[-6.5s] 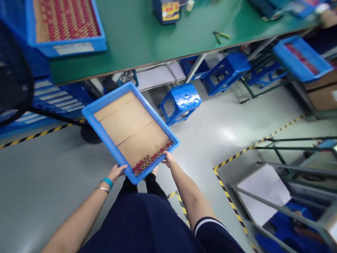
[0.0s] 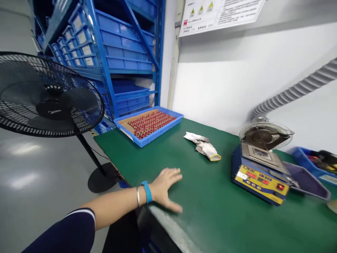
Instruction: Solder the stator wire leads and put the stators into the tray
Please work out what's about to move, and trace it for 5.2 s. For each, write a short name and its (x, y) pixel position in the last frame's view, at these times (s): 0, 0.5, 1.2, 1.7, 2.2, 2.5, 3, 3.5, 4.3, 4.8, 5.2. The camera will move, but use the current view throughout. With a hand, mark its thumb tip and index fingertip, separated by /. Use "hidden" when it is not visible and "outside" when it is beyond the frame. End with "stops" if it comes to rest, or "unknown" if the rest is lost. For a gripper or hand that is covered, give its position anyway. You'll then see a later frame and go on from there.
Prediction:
blue tray full of stators: (149, 124) (146, 124) (143, 148) (148, 145) (144, 142) (143, 142) (144, 141) (146, 140) (156, 140) stops
left hand: (175, 201)/(180, 171) (151, 142)/(146, 141) (145, 180)/(139, 171) (132, 172)/(135, 158) (134, 165)/(134, 157) (126, 165)/(115, 160) (127, 160)/(116, 152) (132, 158)/(136, 149) (136, 161)/(141, 154) (139, 160)/(141, 154) (145, 152)/(143, 150)

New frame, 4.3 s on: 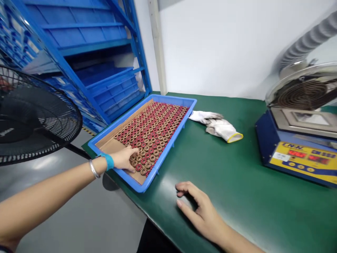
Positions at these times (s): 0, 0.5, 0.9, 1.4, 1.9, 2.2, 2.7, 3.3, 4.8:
left hand: (132, 169)/(137, 156) (136, 166)/(138, 157) (140, 156)/(137, 154) (213, 222)/(218, 188) (148, 175)/(139, 169) (142, 181)/(141, 157) (141, 177)/(139, 157) (141, 165)/(136, 162) (138, 161)/(135, 158)
right hand: (179, 199)/(177, 192) (227, 250)/(221, 242) outside outside outside outside outside outside outside

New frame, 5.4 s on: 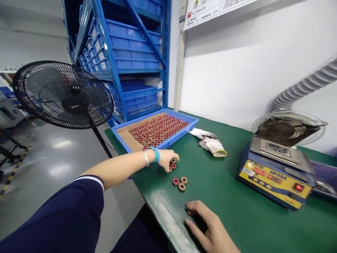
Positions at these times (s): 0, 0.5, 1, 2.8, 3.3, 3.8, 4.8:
bunch of four stators: (172, 164) (183, 157) stops
bunch of three stators: hidden hidden (148, 149) (177, 164) stops
stator with wire leads: hidden hidden hidden hidden hidden (147, 174) (211, 196)
left hand: (167, 170)/(177, 160) (141, 158)/(143, 149) (145, 156)/(145, 148) (144, 154)/(146, 151) (150, 152)/(148, 150) (148, 179)/(151, 170) (204, 186)/(203, 177)

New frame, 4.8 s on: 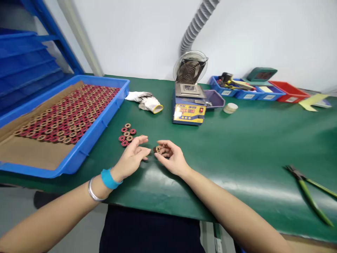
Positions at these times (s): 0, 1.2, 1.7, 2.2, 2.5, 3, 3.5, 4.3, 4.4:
stator with wire leads: (160, 150) (168, 151) (170, 153) (172, 154) (164, 149) (167, 156) (167, 153) stops
left hand: (150, 147)/(149, 138) (169, 156)/(166, 149) unknown
right hand: (155, 153)/(156, 143) (174, 148)/(176, 148) unknown

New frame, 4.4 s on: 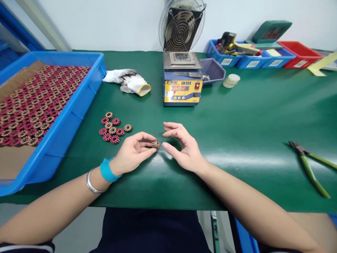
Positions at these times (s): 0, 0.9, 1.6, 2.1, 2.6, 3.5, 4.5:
left hand: (159, 150)/(155, 141) (156, 154)/(155, 145) (156, 150)/(155, 148) (157, 151)/(157, 143) (157, 150)/(157, 141) (157, 155)/(157, 145) (156, 149)/(155, 139)
right hand: (163, 146)/(163, 141) (166, 138)/(165, 143) (164, 147)/(166, 144) (160, 149)/(159, 148) (162, 149)/(163, 149) (159, 149)/(160, 154) (157, 154)/(158, 156)

